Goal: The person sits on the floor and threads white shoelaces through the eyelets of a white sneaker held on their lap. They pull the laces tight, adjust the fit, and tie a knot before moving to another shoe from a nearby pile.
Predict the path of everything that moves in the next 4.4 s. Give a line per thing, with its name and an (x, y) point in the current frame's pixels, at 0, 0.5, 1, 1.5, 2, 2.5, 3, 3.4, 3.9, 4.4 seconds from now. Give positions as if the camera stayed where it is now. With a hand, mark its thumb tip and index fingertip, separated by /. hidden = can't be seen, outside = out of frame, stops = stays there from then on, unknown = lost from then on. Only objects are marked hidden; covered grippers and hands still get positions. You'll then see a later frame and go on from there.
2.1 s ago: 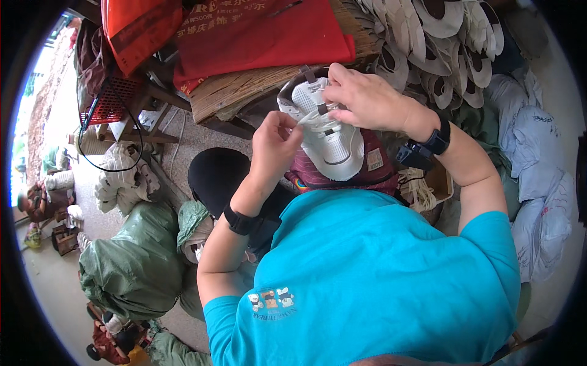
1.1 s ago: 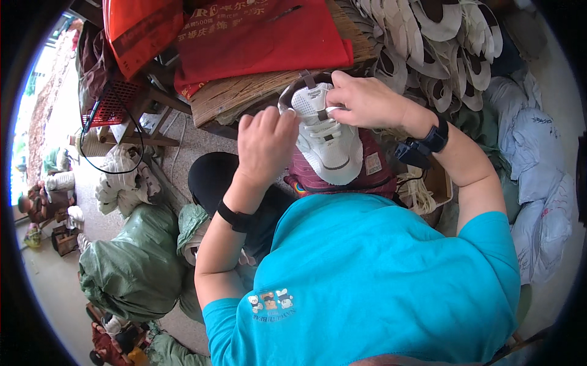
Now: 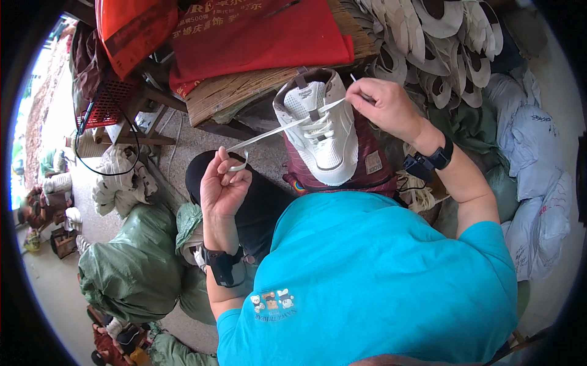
left hand: (216, 153)/(222, 148) (136, 172)/(140, 158) (313, 123)/(309, 117) (270, 123)/(276, 115) (259, 118)/(265, 109) (289, 128)/(295, 130) (287, 124)/(289, 131) (294, 119)/(291, 106) (299, 96)/(298, 102) (283, 87)/(294, 88)
right hand: (354, 96)/(353, 93) (376, 68)/(365, 57) (325, 102)/(313, 91) (350, 89)/(344, 77) (344, 104)/(349, 100) (340, 106)/(329, 91) (344, 106)/(338, 94) (324, 100)/(332, 99) (323, 101)/(322, 99) (291, 68)/(285, 66)

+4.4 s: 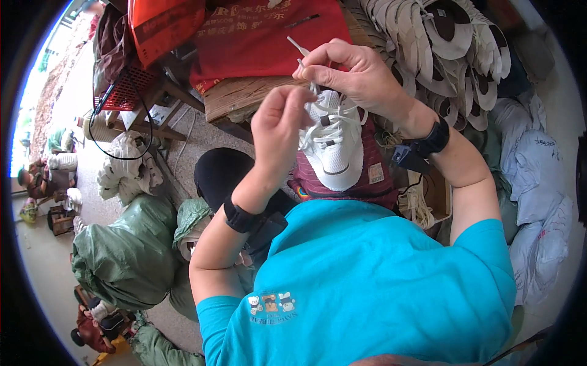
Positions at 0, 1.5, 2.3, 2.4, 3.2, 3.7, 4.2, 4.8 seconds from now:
white sneaker upper: (330, 134) (329, 136) (331, 137) (331, 136) (330, 136) (328, 135) (344, 205) (344, 205)
white sneaker upper: hidden hidden hidden hidden hidden (231, 154) (287, 144) (325, 121)
left hand: (299, 92)/(308, 94) (293, 126)/(292, 132) (302, 119)/(297, 113) (306, 111)/(298, 112) (288, 141)/(291, 130) (265, 172)/(262, 169) (311, 190)/(315, 172) (293, 123)/(272, 98)
right hand: (308, 75)/(302, 72) (340, 116)/(340, 111) (338, 108)/(347, 101) (335, 107)/(346, 100) (333, 71)/(327, 77) (321, 73)/(317, 77) (257, 124)/(273, 138) (367, 157)/(344, 161)

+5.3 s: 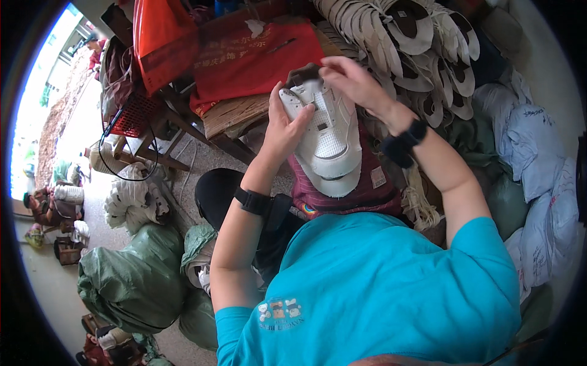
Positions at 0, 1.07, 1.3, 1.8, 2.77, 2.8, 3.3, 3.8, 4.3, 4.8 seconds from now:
white sneaker upper: (323, 126) (311, 137) (310, 135) (311, 136) stops
white shoelace: hidden hidden hidden (397, 194) (361, 146) (360, 140) (343, 149) (323, 145) (329, 131) (325, 138)
left hand: (311, 107)/(281, 84) (314, 137)/(263, 114) (312, 136)/(263, 114) (311, 136)/(264, 115) (339, 172)/(346, 174) (332, 170)/(338, 175) (334, 170)/(340, 174) (320, 149)/(324, 162) (322, 149)/(318, 137) (322, 150)/(318, 137)
right hand: (326, 73)/(321, 62) (410, 182)/(410, 182) (410, 190)/(409, 188) (414, 167)/(415, 165) (388, 122)/(381, 118) (392, 113)/(386, 108) (365, 118)/(346, 104) (334, 149)/(330, 147) (336, 131)/(338, 127) (333, 139)/(334, 133)

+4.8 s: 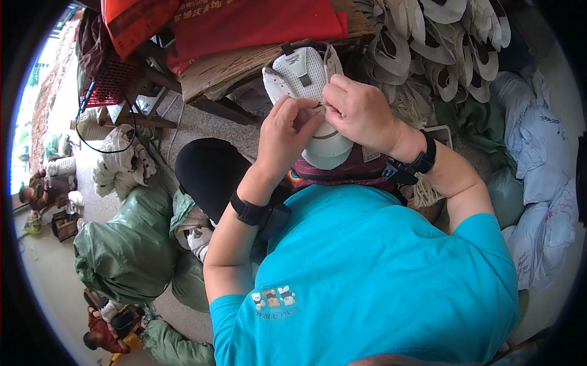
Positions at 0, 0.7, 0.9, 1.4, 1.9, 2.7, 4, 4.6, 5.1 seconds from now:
white shoelace: (323, 107) (322, 105) (323, 106) (323, 104) (324, 103) (318, 107) (307, 106) (307, 111) (339, 105)
left hand: (318, 120)/(314, 104) (316, 120)/(313, 104) (318, 121)/(313, 109) (317, 124)/(315, 106) (317, 125)/(317, 104) (317, 123)/(310, 108) (285, 117)/(286, 112) (127, 212)/(125, 204) (277, 105)/(290, 107)
right hand: (332, 108)/(334, 103) (331, 107)/(333, 100) (334, 102)/(338, 99) (334, 103)/(340, 100) (335, 105)/(339, 101) (327, 106)/(329, 99) (325, 103)/(324, 97) (386, 108)/(384, 110) (459, 120)/(455, 115)

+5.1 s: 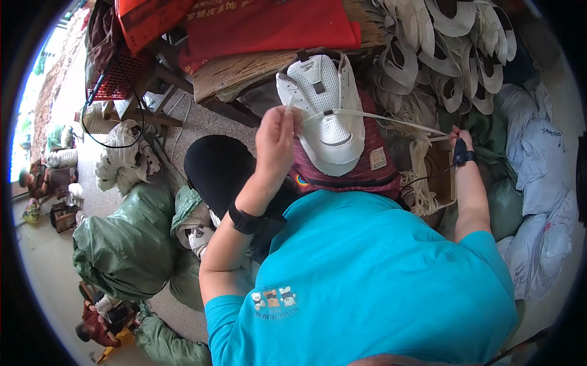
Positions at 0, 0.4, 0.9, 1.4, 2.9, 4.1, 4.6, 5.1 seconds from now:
white sneaker upper: (325, 108) (325, 108) (325, 108) (325, 109) (336, 111) (335, 119) stops
white shoelace: (341, 112) (337, 111) (332, 111) (332, 111) (329, 115) (319, 98) (302, 107) (387, 130)
left hand: (288, 110)/(300, 112) (310, 125)/(311, 132) (309, 124)/(307, 138) (311, 121)/(301, 130) (312, 110)/(305, 109) (312, 95)/(311, 91) (285, 97)/(290, 90) (373, 163)/(381, 160)
right hand: (455, 129)/(451, 124) (413, 98)/(404, 95) (349, 104)/(347, 113) (345, 111)/(360, 119) (344, 111)/(337, 93) (326, 88)/(321, 86) (315, 96)/(310, 94) unknown

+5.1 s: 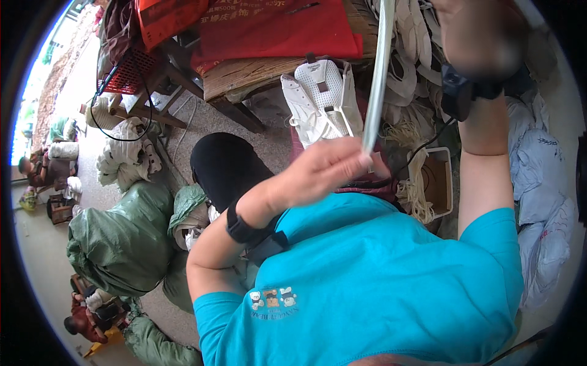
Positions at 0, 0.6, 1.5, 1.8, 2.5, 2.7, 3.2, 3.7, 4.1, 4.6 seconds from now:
white shoelace: (371, 124) (298, 87) (303, 96) (303, 98) (277, 81) (293, 104) (321, 114) (324, 110) stops
left hand: (363, 157)/(373, 157) (263, 14)/(310, 32) (261, 2)/(313, 14) (260, 6)/(309, 15) (148, 68)/(160, 56) (152, 115)/(158, 106) (122, 175)/(124, 171) (274, 99)/(289, 104) (301, 114)/(308, 130) (303, 115)/(301, 124)

